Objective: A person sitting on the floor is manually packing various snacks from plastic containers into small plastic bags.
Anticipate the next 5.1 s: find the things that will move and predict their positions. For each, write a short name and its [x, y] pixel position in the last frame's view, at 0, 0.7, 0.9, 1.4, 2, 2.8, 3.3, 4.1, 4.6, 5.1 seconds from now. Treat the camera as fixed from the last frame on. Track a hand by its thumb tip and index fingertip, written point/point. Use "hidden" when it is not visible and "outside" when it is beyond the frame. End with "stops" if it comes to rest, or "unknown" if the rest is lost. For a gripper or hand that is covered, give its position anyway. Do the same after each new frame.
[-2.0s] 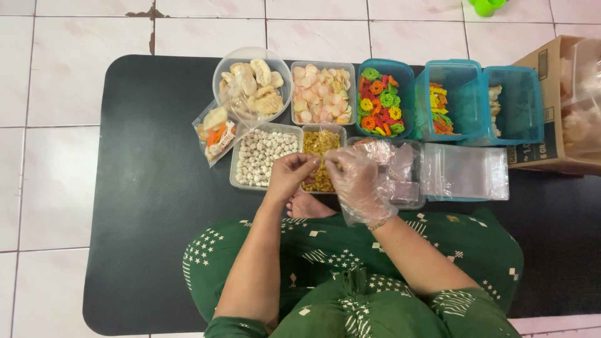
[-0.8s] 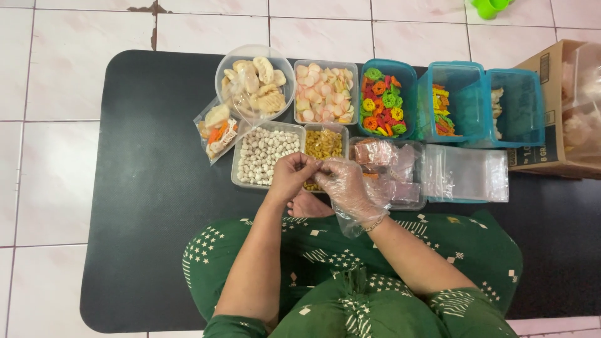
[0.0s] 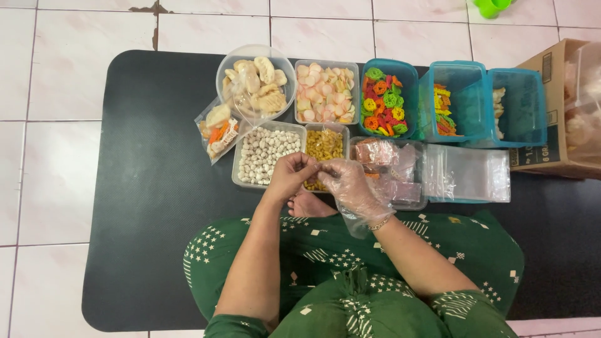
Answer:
left hand: [320, 168]/[317, 168] [320, 171]/[317, 171] [316, 168]/[316, 173] [317, 176]/[315, 182] [330, 187]/[325, 157] [321, 183]/[317, 164] [322, 183]/[316, 173] [322, 181]/[322, 167] [326, 185]/[323, 171] [320, 181]/[317, 180]
right hand: [318, 175]/[317, 170] [324, 168]/[322, 172] [323, 165]/[323, 168] [324, 169]/[327, 171] [325, 176]/[325, 172] [325, 169]/[330, 171] [318, 182]/[324, 177] [316, 179]/[330, 185] [319, 174]/[333, 179] [315, 180]/[319, 177]

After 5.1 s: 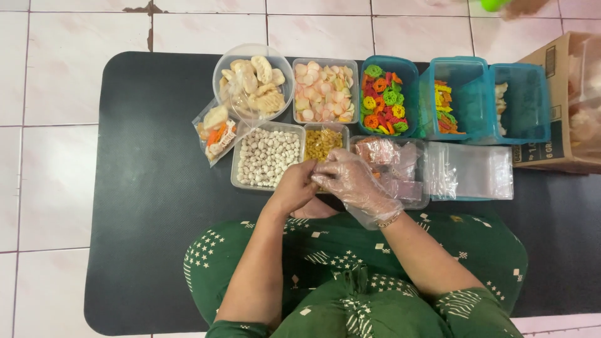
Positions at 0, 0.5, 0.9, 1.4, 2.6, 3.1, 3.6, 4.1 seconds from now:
small clear plastic bag: [315, 171] [245, 146] [246, 147] [248, 147] [258, 151] [269, 155] [261, 151] [257, 148]
left hand: [320, 180]/[316, 178] [245, 150]/[245, 149] [247, 150]/[244, 142] [253, 149]/[247, 147] [265, 154]/[258, 154] [273, 164]/[270, 156] [267, 155]/[264, 151] [266, 152]/[260, 151]
right hand: [314, 180]/[319, 176] [300, 157]/[300, 147] [271, 177]/[269, 151] [275, 158]/[275, 160] [279, 155]/[276, 149] [279, 157]/[274, 155] [286, 147]/[285, 146] [267, 169]/[273, 172]

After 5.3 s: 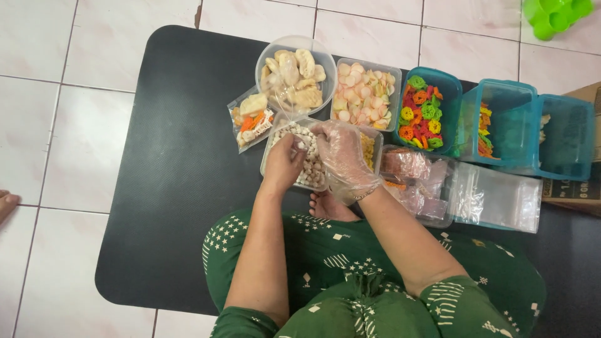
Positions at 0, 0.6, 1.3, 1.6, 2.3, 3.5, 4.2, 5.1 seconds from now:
small clear plastic bag: [300, 146] [292, 143] [301, 151] [304, 149] [302, 149] [311, 152] [310, 143] [319, 145]
left hand: [304, 151]/[300, 150] [297, 147]/[290, 146] [305, 158]/[302, 151] [306, 159]/[303, 149] [307, 153]/[304, 151] [310, 144]/[314, 144] [311, 149]/[305, 141] [299, 138]/[301, 137]
right hand: [322, 137]/[312, 132] [295, 159]/[294, 182] [309, 150]/[305, 144] [308, 149]/[305, 139] [302, 152]/[307, 145] [315, 154]/[317, 146] [321, 149]/[321, 142] [329, 154]/[331, 151]

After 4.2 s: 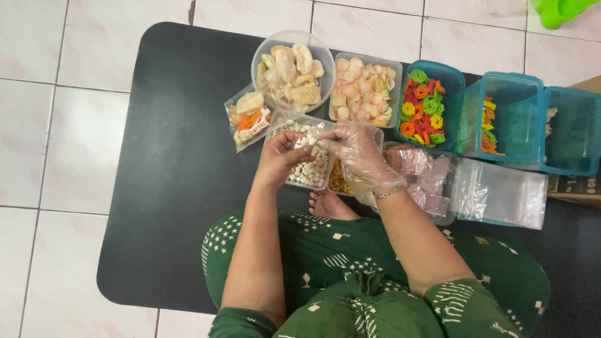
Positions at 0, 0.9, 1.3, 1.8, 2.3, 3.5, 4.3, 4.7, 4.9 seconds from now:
small clear plastic bag: [308, 140] [318, 142] [313, 145] [308, 147] [309, 151] [287, 144] [296, 143] [297, 149] [299, 149]
left hand: [310, 146]/[304, 138] [297, 135]/[300, 133] [313, 153]/[310, 143] [315, 153]/[310, 144] [318, 159]/[316, 149] [298, 135]/[289, 144] [302, 150]/[295, 148] [306, 156]/[299, 152] [307, 156]/[303, 151]
right hand: [319, 146]/[319, 138] [328, 150]/[330, 148] [326, 147]/[327, 140] [319, 153]/[318, 141] [318, 157]/[314, 149] [306, 162]/[300, 175] [309, 136]/[310, 127] [301, 151]/[298, 143] [306, 147]/[297, 141]

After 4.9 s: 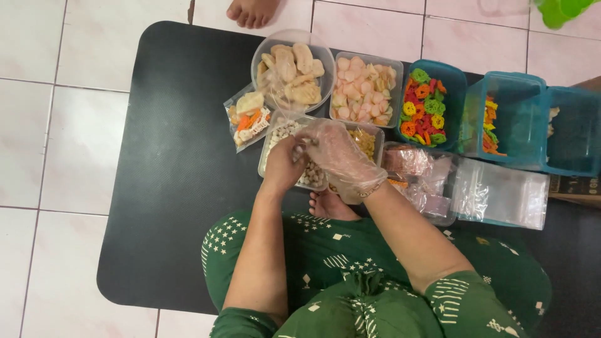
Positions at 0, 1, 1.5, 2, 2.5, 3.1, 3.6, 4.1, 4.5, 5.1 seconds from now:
small clear plastic bag: [300, 147] [289, 144] [292, 144] [290, 144] [296, 146] [299, 147] [312, 149] [314, 154] [313, 155] [314, 147]
left hand: [308, 155]/[303, 150] [299, 145]/[292, 139] [307, 145]/[294, 138] [299, 141]/[292, 138] [301, 153]/[297, 143] [306, 157]/[302, 148] [318, 158]/[315, 145] [313, 149]/[317, 151] [308, 146]/[316, 145] [319, 156]/[314, 148]
right hand: [306, 146]/[297, 140] [307, 165]/[311, 166] [305, 162]/[306, 153] [312, 150]/[318, 151] [300, 147]/[303, 142] [301, 162]/[306, 153] [321, 152]/[321, 145] [326, 149]/[321, 143] [320, 148]/[322, 151] [326, 142]/[327, 141]

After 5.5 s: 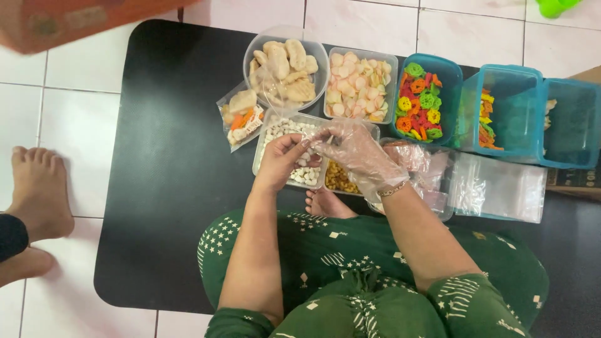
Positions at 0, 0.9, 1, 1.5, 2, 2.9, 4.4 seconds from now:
small clear plastic bag: [310, 150] [315, 157] [315, 158] [314, 160] [316, 160] stops
left hand: [308, 141]/[309, 140] [319, 155]/[315, 149] [318, 158]/[316, 153] [316, 157]/[313, 152] [315, 158]/[314, 154] [318, 163]/[318, 160] [318, 161]/[315, 161]
right hand: [319, 151]/[319, 144] [325, 155]/[326, 155] [325, 157]/[327, 158] [325, 160]/[325, 158] [327, 161]/[328, 158] [329, 161]/[331, 162] [329, 163]/[335, 164]

